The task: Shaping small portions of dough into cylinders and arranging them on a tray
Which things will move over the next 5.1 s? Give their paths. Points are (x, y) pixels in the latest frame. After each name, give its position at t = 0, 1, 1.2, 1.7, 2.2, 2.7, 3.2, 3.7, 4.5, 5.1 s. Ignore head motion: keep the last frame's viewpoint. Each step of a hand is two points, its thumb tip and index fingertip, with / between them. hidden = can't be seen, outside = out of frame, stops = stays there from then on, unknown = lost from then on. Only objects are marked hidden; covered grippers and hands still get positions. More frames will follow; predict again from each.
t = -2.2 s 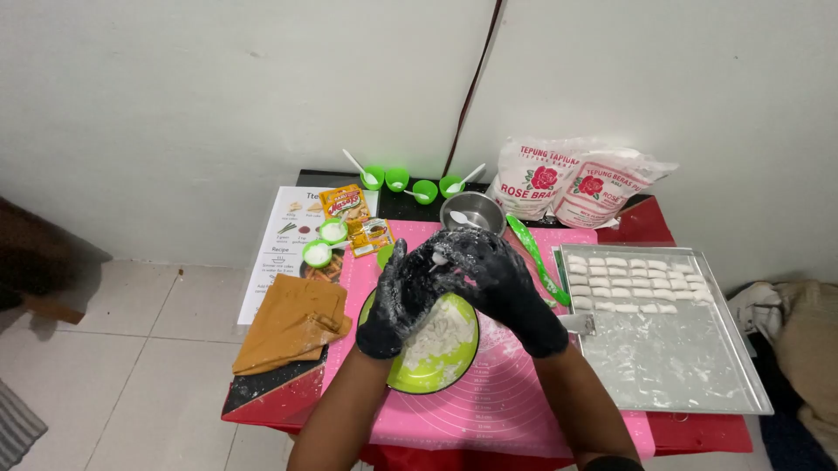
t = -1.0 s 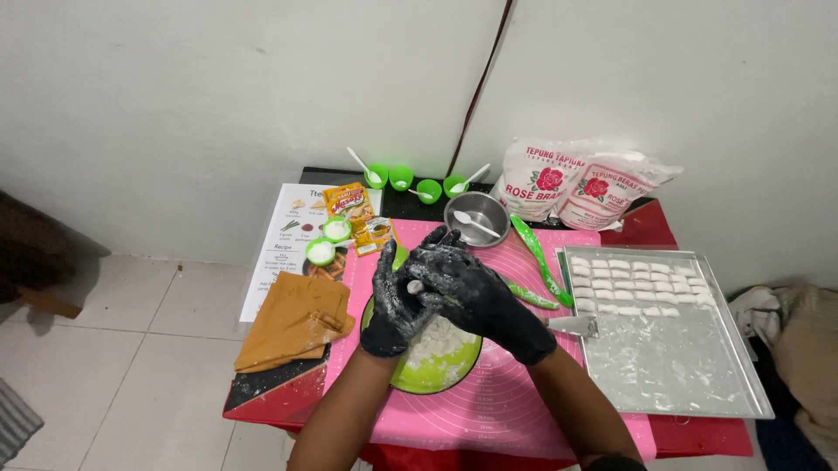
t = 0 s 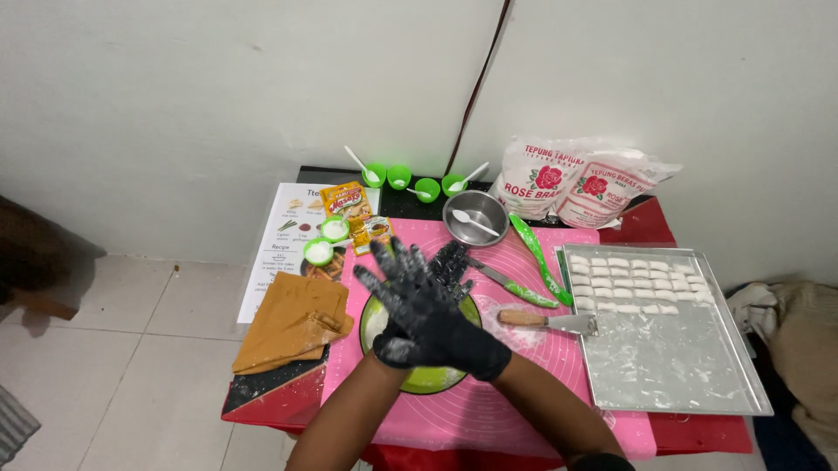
small white dough piece: hidden hidden hidden hidden (411, 298) (404, 292) hidden hidden (500, 364) (500, 364)
metal scraper with wooden handle: (546, 321) (546, 321) (546, 321) (546, 321) (546, 321) (546, 321) (546, 321) (546, 321) (491, 360) (526, 419)
left hand: (405, 250)/(445, 251) (404, 256)/(458, 250) (399, 256)/(454, 248) (395, 265)/(443, 247) (384, 278)/(403, 241) (352, 259)/(372, 230) (360, 267)/(367, 231) (377, 254)/(383, 227) (389, 251)/(397, 229) (384, 251)/(397, 229)
right hand: (471, 282)/(435, 235) (369, 365)/(351, 292) (418, 282)/(414, 230) (405, 303)/(397, 238) (399, 320)/(403, 289) (396, 307)/(400, 280) (484, 335)/(484, 314) (502, 366)/(500, 353) (521, 336)/(512, 317) (531, 354)/(541, 339)

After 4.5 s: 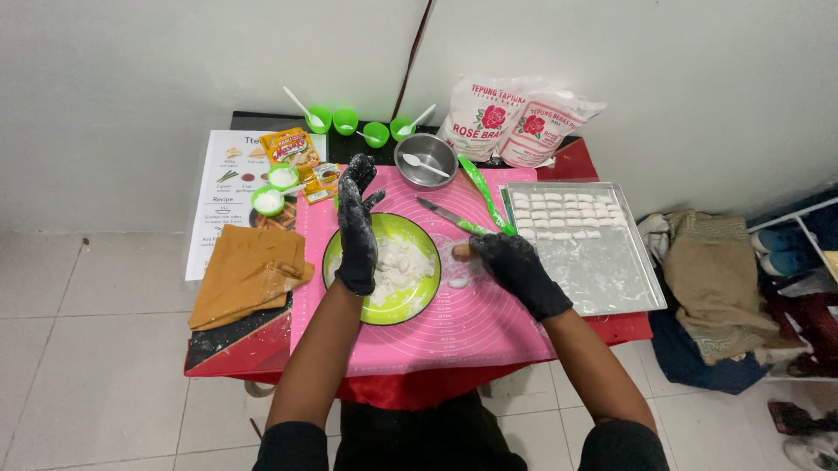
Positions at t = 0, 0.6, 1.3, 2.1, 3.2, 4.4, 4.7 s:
metal scraper with wooden handle: (466, 251) (503, 257) (499, 263) (480, 260) (472, 254) (498, 257) (498, 257)
right hand: (474, 261)/(465, 245) (488, 266)/(496, 253) (482, 274)/(489, 261) (469, 271)/(476, 252) (475, 264)/(473, 247) (523, 267)/(528, 252) (613, 234)/(616, 224)

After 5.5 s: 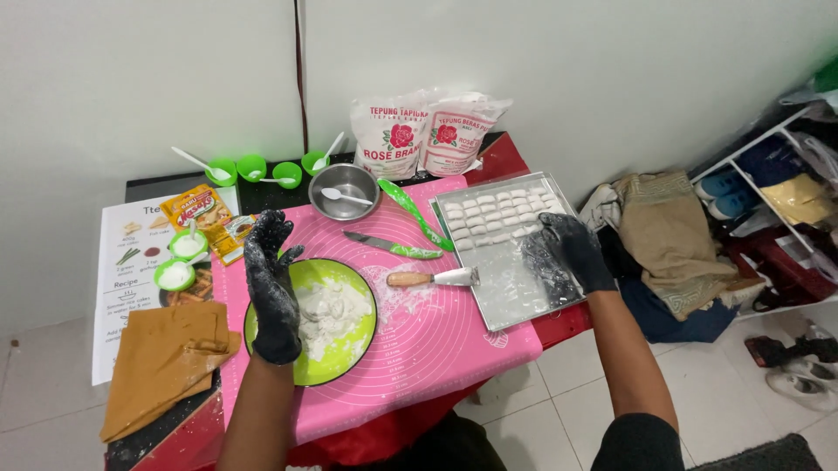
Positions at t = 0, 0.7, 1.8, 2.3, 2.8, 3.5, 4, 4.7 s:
left hand: (252, 245)/(264, 219) (253, 245)/(266, 218) (260, 245)/(275, 218) (243, 246)/(257, 216) (218, 241)/(238, 213) stops
right hand: (539, 233)/(543, 217) (539, 231)/(542, 218) (386, 326)/(381, 314) (379, 328)/(376, 317) (301, 302)/(294, 295) (302, 345)/(288, 310) (302, 346)/(300, 316) (309, 325)/(315, 313)

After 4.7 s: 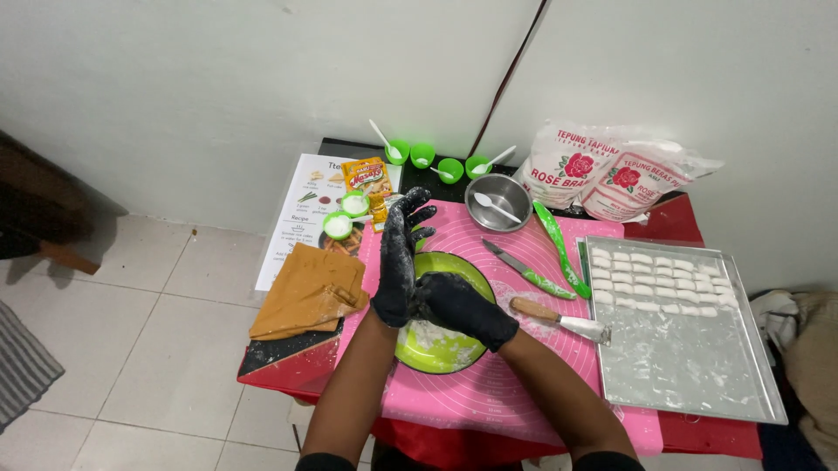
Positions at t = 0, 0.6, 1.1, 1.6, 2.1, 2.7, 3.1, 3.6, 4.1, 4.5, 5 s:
small white dough piece: hidden hidden hidden hidden hidden hidden (436, 294) (439, 292) (470, 260) (450, 277) (440, 279)
left hand: (396, 211)/(418, 191) (396, 209)/(417, 193) (395, 205)/(416, 190) (395, 205)/(416, 190) (393, 206)/(414, 192) (394, 211)/(417, 193) (393, 208)/(415, 193) (393, 206)/(414, 193) (405, 215)/(448, 208) (449, 226)/(494, 228) (431, 218)/(479, 222)
right hand: (422, 312)/(430, 304) (413, 302)/(420, 299) (426, 302)/(424, 287) (423, 309)/(421, 287) (415, 304)/(413, 287) (416, 305)/(415, 292) (425, 303)/(423, 292) (432, 304)/(425, 289) (453, 279)/(454, 253) (447, 294)/(454, 278) (444, 290)/(444, 274)

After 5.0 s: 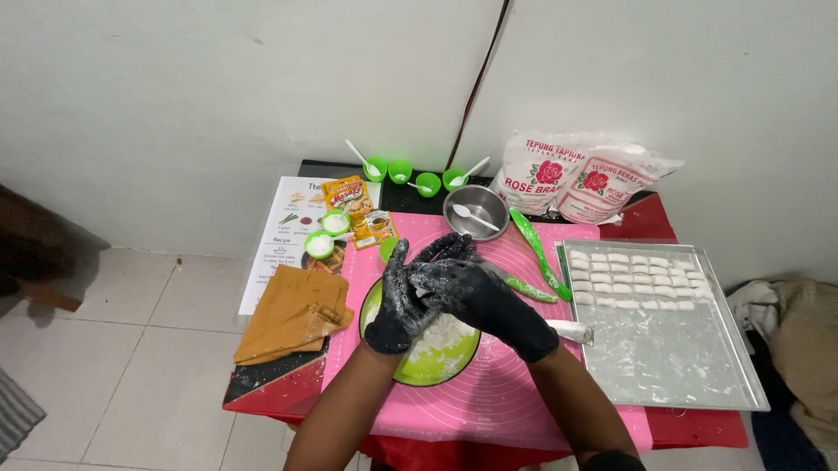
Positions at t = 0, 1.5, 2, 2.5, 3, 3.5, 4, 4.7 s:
left hand: (406, 232)/(454, 233) (371, 246)/(424, 225) (377, 244)/(425, 230) (383, 237)/(441, 228) (386, 235)/(449, 228) (387, 238)/(443, 231) (388, 236)/(446, 229) (375, 235)/(429, 221)
right hand: (426, 301)/(425, 286) (405, 300)/(415, 294) (408, 297)/(415, 291) (424, 294)/(423, 285) (427, 310)/(428, 298) (424, 310)/(424, 298) (422, 306)/(419, 293) (408, 299)/(418, 274)

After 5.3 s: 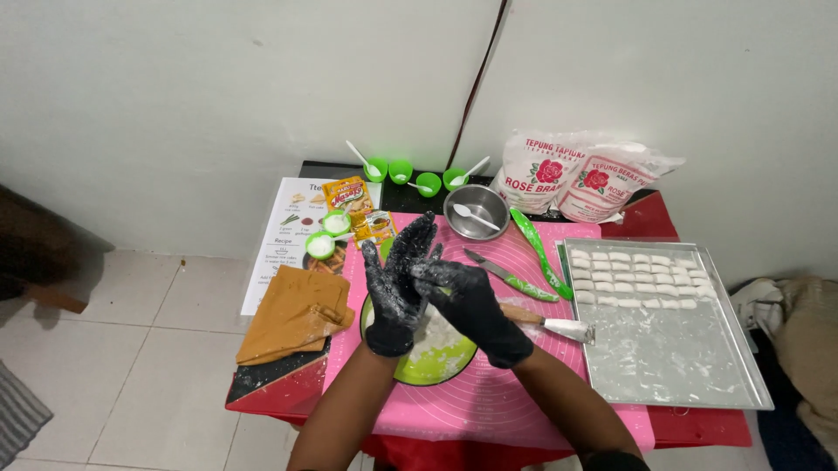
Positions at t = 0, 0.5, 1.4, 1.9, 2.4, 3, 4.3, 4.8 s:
small white dough piece: (423, 268) (431, 256) (438, 255) (443, 244) (442, 257) (443, 249) hidden hidden
left hand: (366, 245)/(414, 222) (366, 241)/(415, 223) (369, 242)/(415, 224) (369, 242)/(415, 225) (370, 242)/(415, 226) (430, 248)/(443, 231) (440, 247)/(454, 231) (393, 257)/(404, 219)
right hand: (412, 286)/(415, 277) (423, 268)/(425, 248) (434, 258)/(435, 240) (452, 239)/(445, 229) (441, 254)/(439, 238) (443, 261)/(449, 242) (428, 272)/(432, 227) (447, 257)/(448, 228)

